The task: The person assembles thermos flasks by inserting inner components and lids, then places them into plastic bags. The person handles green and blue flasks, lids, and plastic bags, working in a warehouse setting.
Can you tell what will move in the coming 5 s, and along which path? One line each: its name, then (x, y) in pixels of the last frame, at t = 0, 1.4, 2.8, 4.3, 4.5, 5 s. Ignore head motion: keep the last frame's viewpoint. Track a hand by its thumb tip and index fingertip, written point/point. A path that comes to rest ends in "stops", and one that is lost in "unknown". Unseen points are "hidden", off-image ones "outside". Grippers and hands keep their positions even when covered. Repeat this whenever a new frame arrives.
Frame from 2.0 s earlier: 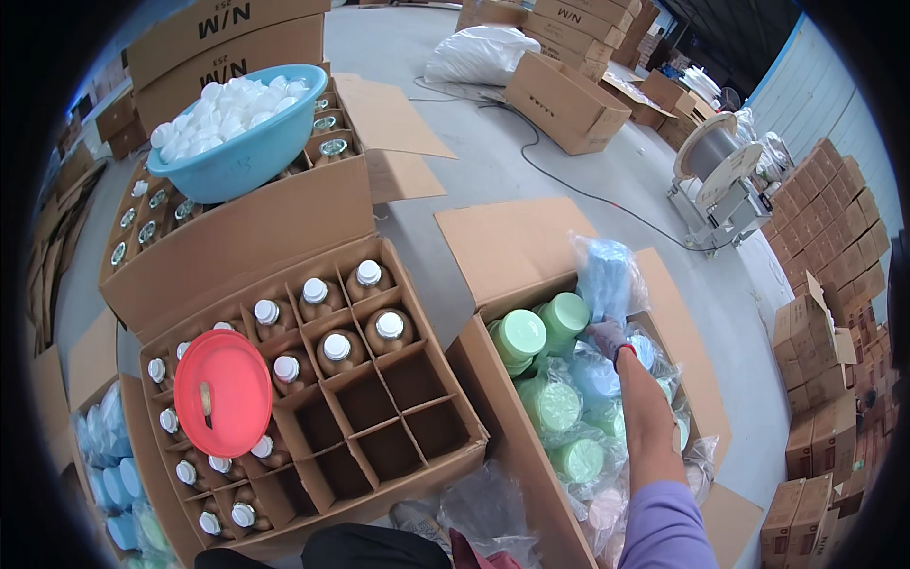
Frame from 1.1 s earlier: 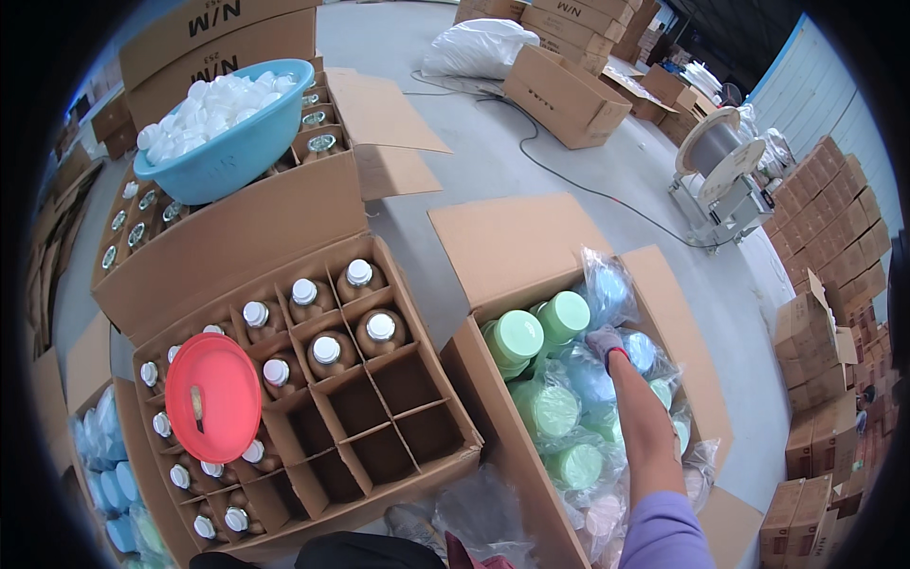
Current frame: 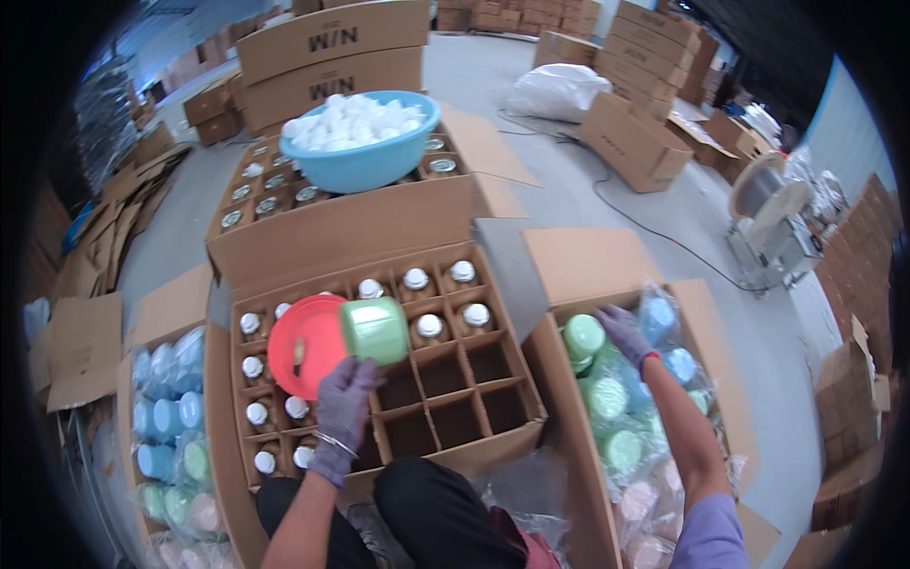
green cup lid: (374, 330) (301, 364) stops
green flask body: (604, 349) outside outside outside stops
green flask base with black plug: hidden outside (384, 564) (420, 404) stops
silver glass liner with white stopper: (475, 319) (475, 319) (475, 319) (483, 317) (469, 363) (343, 556)
left hand: (361, 373)/(365, 369) outside outside/(337, 557) (358, 400)/(363, 383) (393, 417)/(369, 374) outside/(281, 512)
right hand: (588, 321)/(589, 321) outside (429, 566)/(402, 510) (498, 325)/(507, 299) (533, 361)/(523, 345) (459, 543)/(435, 513)

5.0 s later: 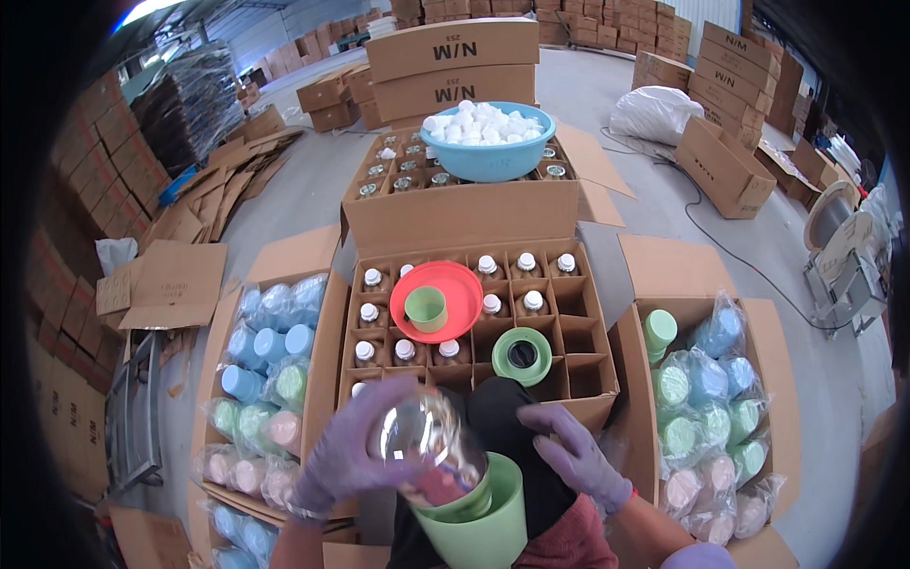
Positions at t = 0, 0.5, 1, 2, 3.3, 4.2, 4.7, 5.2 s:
green flask body: (476, 526) (398, 505) (412, 462) (421, 493) (420, 491) (467, 527) (467, 527) (479, 527)
green flask base with black plug: (522, 356) (522, 356) (522, 356) (522, 356) (522, 356) (498, 337) (449, 440) (470, 481)
silver glass liner with white stopper: (431, 452) (449, 515) (474, 451) (448, 495) (464, 495) (463, 495) (463, 495) hidden
left hand: (417, 463)/(405, 384) (371, 517)/(366, 490) (441, 459)/(443, 436) (422, 482)/(428, 463) (415, 481)/(425, 468) (438, 385)/(433, 358) (435, 487)/(443, 427) (461, 528)/(460, 467)
right hand: (537, 454)/(525, 421) (451, 561)/(424, 474) (449, 512)/(462, 394) outside/(486, 517) (446, 547)/(449, 455) (500, 357)/(499, 335) (525, 400)/(512, 402) (474, 455)/(452, 450)

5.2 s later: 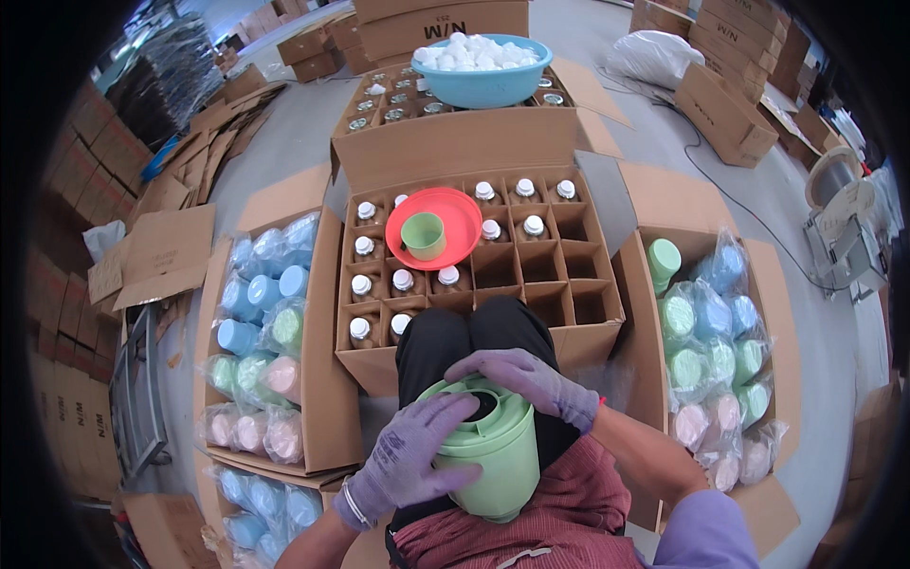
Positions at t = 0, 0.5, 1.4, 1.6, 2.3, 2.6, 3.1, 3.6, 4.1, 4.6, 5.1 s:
green flask body: (488, 462) (542, 472) (521, 483) (518, 494) (531, 488) (525, 482) (487, 282) (497, 260) (386, 377) (483, 455) (483, 455)
green flask base with black plug: (476, 408) (596, 439) (577, 468) (576, 488) (578, 476) (571, 467) hidden hidden hidden hidden hidden
silver glass liner with white stopper: hidden hidden hidden hidden hidden hidden (565, 357) (569, 298) hidden hidden hidden
green cup lid: (663, 257) (663, 257) (663, 257) (663, 257) (663, 257) (663, 257) (651, 257) (630, 247) (520, 288) (465, 383) (465, 383)
clear plastic bag: hidden hidden hidden hidden hidden hidden hidden hidden hidden (592, 388) (560, 247)
left hand: (471, 462)/(465, 393) (510, 487)/(501, 447) (470, 476)/(478, 459) (470, 470)/(480, 455) (494, 527)/(507, 445) (487, 500)/(493, 441) (443, 348)/(444, 335) (451, 330)/(454, 324) (368, 391)/(352, 370) (331, 431)/(330, 401) (528, 234)/(531, 229)
right hand: (480, 379)/(455, 376) (588, 458)/(593, 410) (584, 480)/(579, 466) (579, 502)/(576, 472) (585, 481)/(569, 465) (556, 490)/(562, 469) (639, 254)/(662, 241) (638, 297)/(640, 235) (529, 320)/(504, 270) (611, 363)/(607, 363) (631, 285)/(645, 243)

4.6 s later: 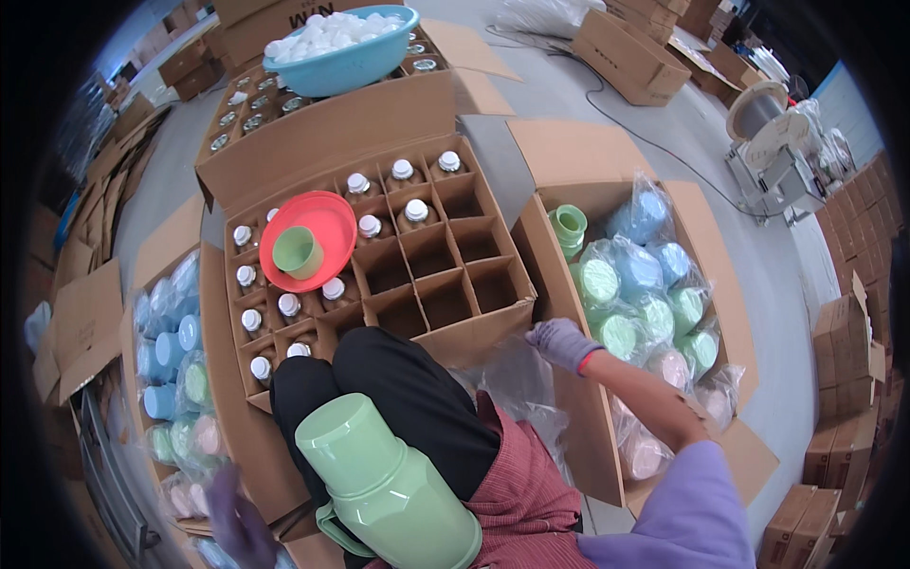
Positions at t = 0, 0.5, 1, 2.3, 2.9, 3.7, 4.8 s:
green flask body: (402, 509) (402, 509) (402, 509) (131, 418) (179, 375) (179, 405) (179, 405)
green cup lid: (346, 441) (346, 441) (346, 441) (114, 464) (166, 355) (173, 393) (173, 393)
clear plastic bag: (523, 373) (431, 246) (318, 395) (126, 432) (173, 368) (174, 395) (174, 395)
blue flask body: (174, 403) (174, 403) (174, 403) (174, 403) (174, 403) (160, 398) (421, 472)
blue cup lid: (156, 403) (156, 403) (156, 403) (156, 403) (156, 403) (145, 412) (280, 256)
left hand: (253, 501)/(241, 472) (395, 237)/(403, 226) (320, 482)/(320, 447) (174, 442)/(171, 428) (214, 383)/(213, 386) (156, 404)/(129, 421) (305, 368)/(329, 341)
right hand: (539, 342)/(535, 342) (530, 284)/(543, 225) (447, 396)/(451, 368) (237, 426)/(225, 413) (230, 380)/(231, 367) (222, 381)/(221, 371) (432, 477)/(421, 409)

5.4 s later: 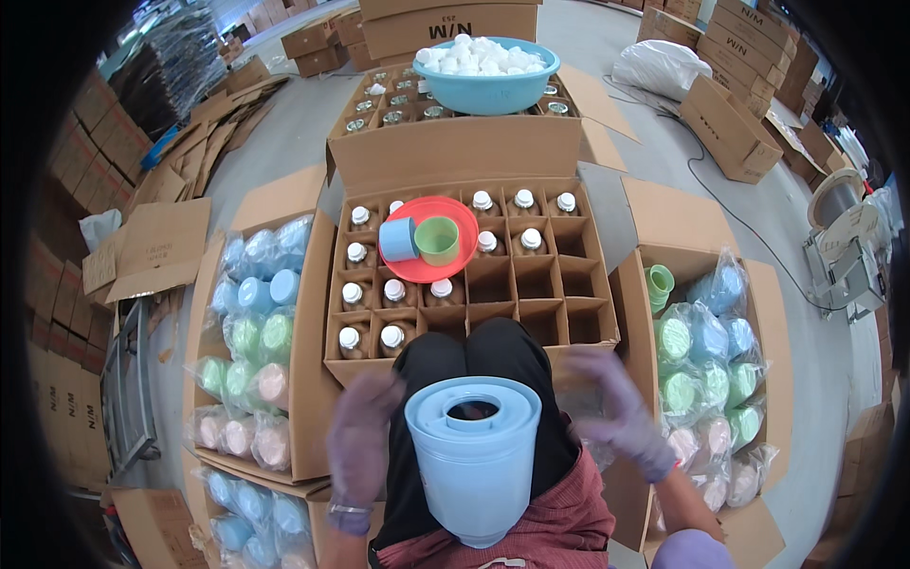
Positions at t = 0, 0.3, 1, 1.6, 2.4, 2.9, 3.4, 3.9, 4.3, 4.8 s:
blue flask body: (475, 481) (475, 481) (475, 481) (475, 481) (428, 516) (408, 459) (410, 428) (469, 482) (469, 482) (473, 491)
blue flask base with black plug: (472, 411) (467, 315) (533, 313) (533, 313) (533, 313) (533, 313) (533, 313) (522, 308) (425, 267) (470, 431)
silver glass liner with white stopper: (530, 242) (530, 242) (530, 245) (542, 233) (493, 347) (441, 453) (524, 483) (471, 451) (471, 451) hidden
left hand: (365, 443)/(383, 387) (440, 322)/(443, 304) (449, 292)/(460, 286) (471, 279)/(453, 259) (367, 494)/(362, 470) (398, 443)/(406, 420) (350, 407)/(372, 376) (450, 385)/(450, 349) (396, 278)/(428, 263) (444, 498)/(477, 440)
right hand: (561, 431)/(560, 373) (499, 315)/(512, 257) (524, 259)/(531, 240) (593, 231)/(590, 227) outside/(499, 500) (432, 541)/(388, 436) (485, 506)/(515, 438) (521, 323)/(511, 290) (502, 281)/(481, 310) (504, 390)/(476, 381)

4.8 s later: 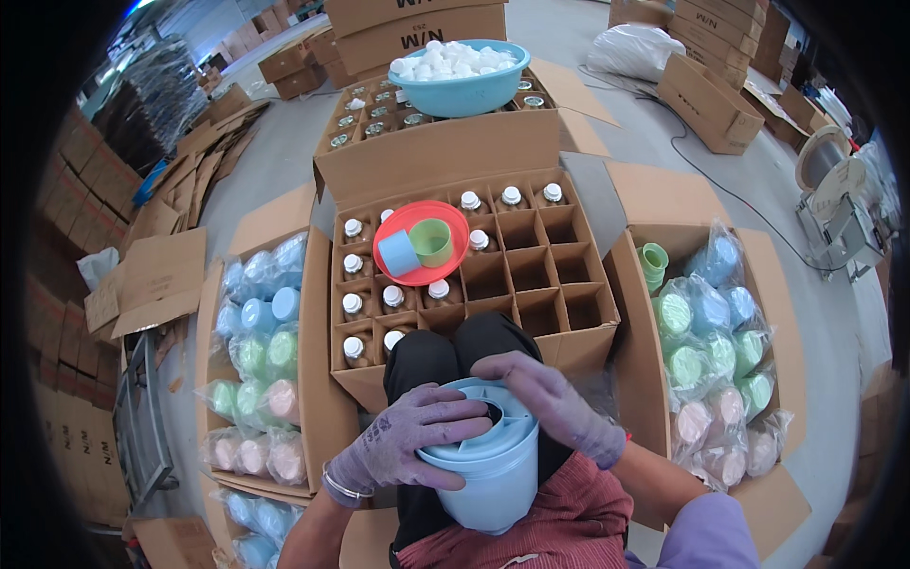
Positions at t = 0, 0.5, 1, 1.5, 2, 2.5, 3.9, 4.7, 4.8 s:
blue flask body: (486, 481) (487, 487) (540, 505) (519, 500) (522, 507) (512, 515) (317, 259) (506, 477) (506, 477)
blue cup lid: (398, 253) (398, 253) (398, 253) (398, 253) (398, 253) (398, 253) (376, 218) (502, 388) (502, 388)
blue flask base with black plug: (478, 420) (485, 425) (597, 465) (572, 483) (577, 496) (568, 506) hidden hidden hidden
left hand: (458, 490)/(486, 428) (454, 407)/(467, 369) (534, 540)/(527, 513) (494, 447)/(498, 443) (479, 483)/(485, 468) (472, 488)/(480, 465) (329, 321)/(335, 313) (364, 475)/(364, 445) (353, 428)/(346, 381)
right hand: (508, 376)/(480, 370) (519, 461)/(498, 422) (589, 469)/(595, 430) (574, 490)/(567, 475) (571, 512)/(575, 492) (583, 509)/(575, 492) (402, 268)/(427, 229) (562, 322)/(564, 336) (578, 371)/(586, 372)

